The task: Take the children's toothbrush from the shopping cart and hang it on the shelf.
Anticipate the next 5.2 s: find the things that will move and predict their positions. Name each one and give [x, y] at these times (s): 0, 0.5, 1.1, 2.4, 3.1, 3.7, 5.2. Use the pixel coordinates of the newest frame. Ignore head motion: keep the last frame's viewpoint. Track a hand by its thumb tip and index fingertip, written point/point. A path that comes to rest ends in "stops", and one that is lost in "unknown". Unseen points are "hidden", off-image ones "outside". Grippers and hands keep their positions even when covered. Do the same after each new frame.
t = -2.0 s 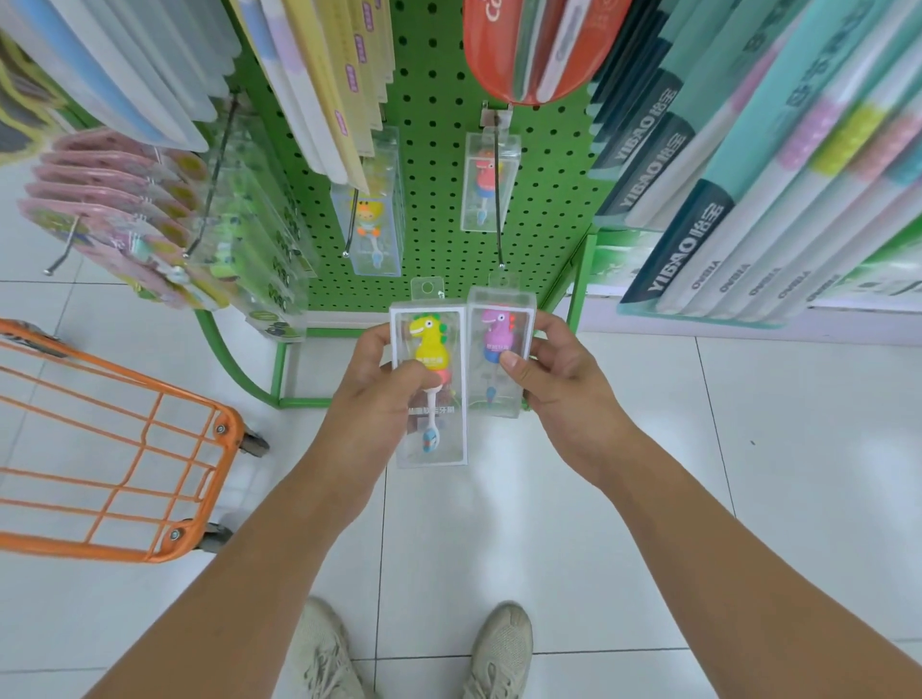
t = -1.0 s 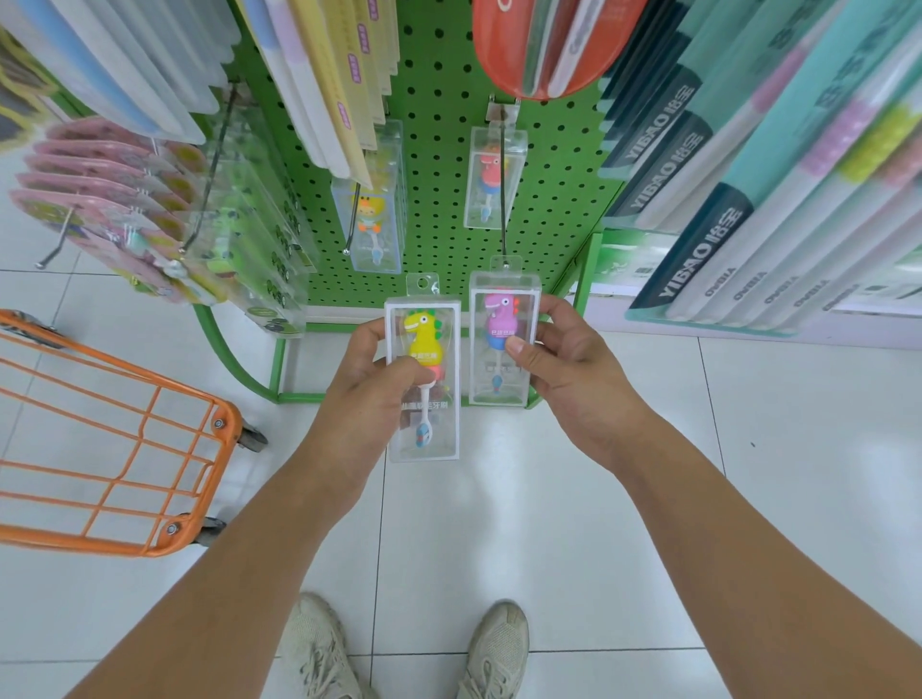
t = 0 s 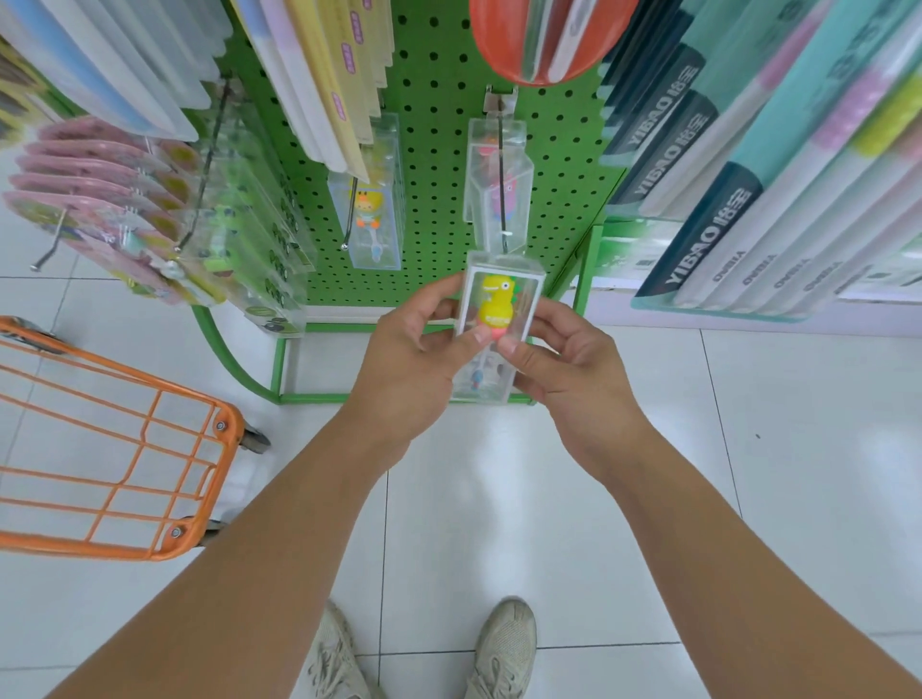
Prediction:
boxed yellow dinosaur toothbrush: [494, 327] [498, 336] [492, 219] stops
boxed yellow dinosaur toothbrush: hidden hidden hidden outside outside hidden [375, 392]
boxed red dinosaur toothbrush: hidden hidden hidden outside outside hidden [463, 365]
left hand: [489, 331]/[481, 280] [491, 336]/[486, 300] [429, 379]/[428, 364] outside outside unknown
right hand: [504, 346]/[506, 308] [505, 351]/[507, 315] [501, 266]/[528, 270] outside outside unknown

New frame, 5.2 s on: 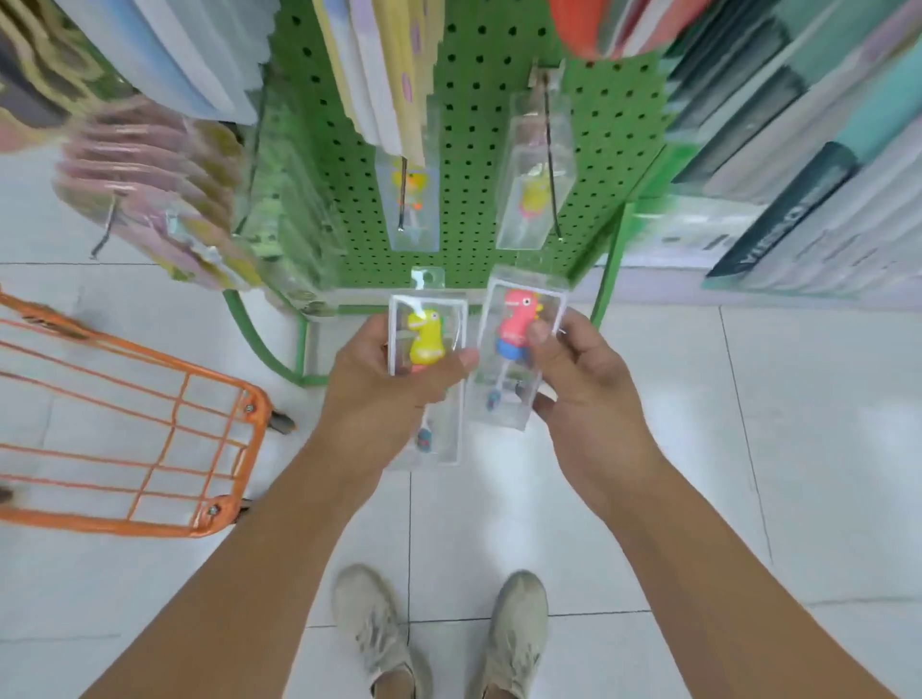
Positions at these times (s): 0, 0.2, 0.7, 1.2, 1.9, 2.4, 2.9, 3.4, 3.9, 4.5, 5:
boxed yellow dinosaur toothbrush: [426, 375] [469, 367] [482, 375] [532, 335] [541, 312] [528, 252] stops
boxed red dinosaur toothbrush: [513, 347] [556, 335] [540, 296] [533, 224] stops
boxed pink round-headed animal toothbrush: outside outside outside outside outside outside outside outside outside outside [233, 425]
left hand: [468, 350]/[444, 333] [494, 316]/[482, 325] [500, 343]/[489, 327] [536, 310]/[531, 272] [541, 285]/[531, 271] [478, 309]/[487, 291] unknown
right hand: [530, 327]/[516, 321] [570, 320]/[555, 305] [548, 262]/[542, 260] [569, 306]/[556, 299] [566, 296]/[564, 277] [556, 294]/[565, 283] unknown

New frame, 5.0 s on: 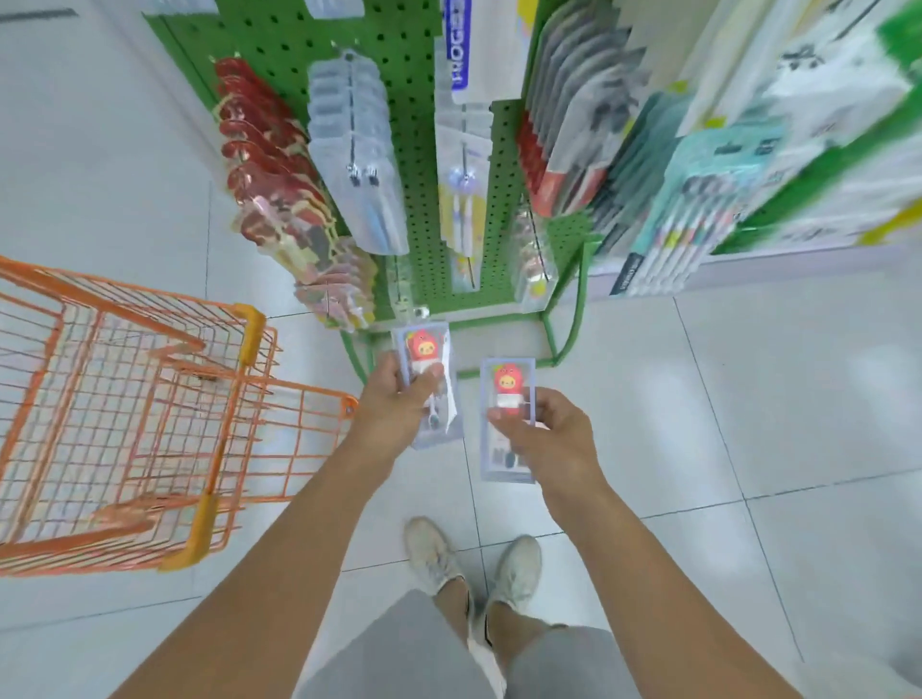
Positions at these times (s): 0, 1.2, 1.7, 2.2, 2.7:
boxed pink round-headed animal toothbrush: [507, 418] [475, 286] [469, 282] stops
boxed pink round-headed animal toothbrush: [428, 382] [460, 349] [480, 332] stops
left hand: [439, 368]/[427, 370] [459, 338]/[459, 325] [472, 322]/[470, 307] [472, 316]/[468, 307] [471, 315]/[467, 304]
right hand: [485, 415]/[503, 400] [478, 285]/[482, 286] [488, 331]/[489, 318] [487, 324]/[490, 312] [487, 321]/[489, 308]

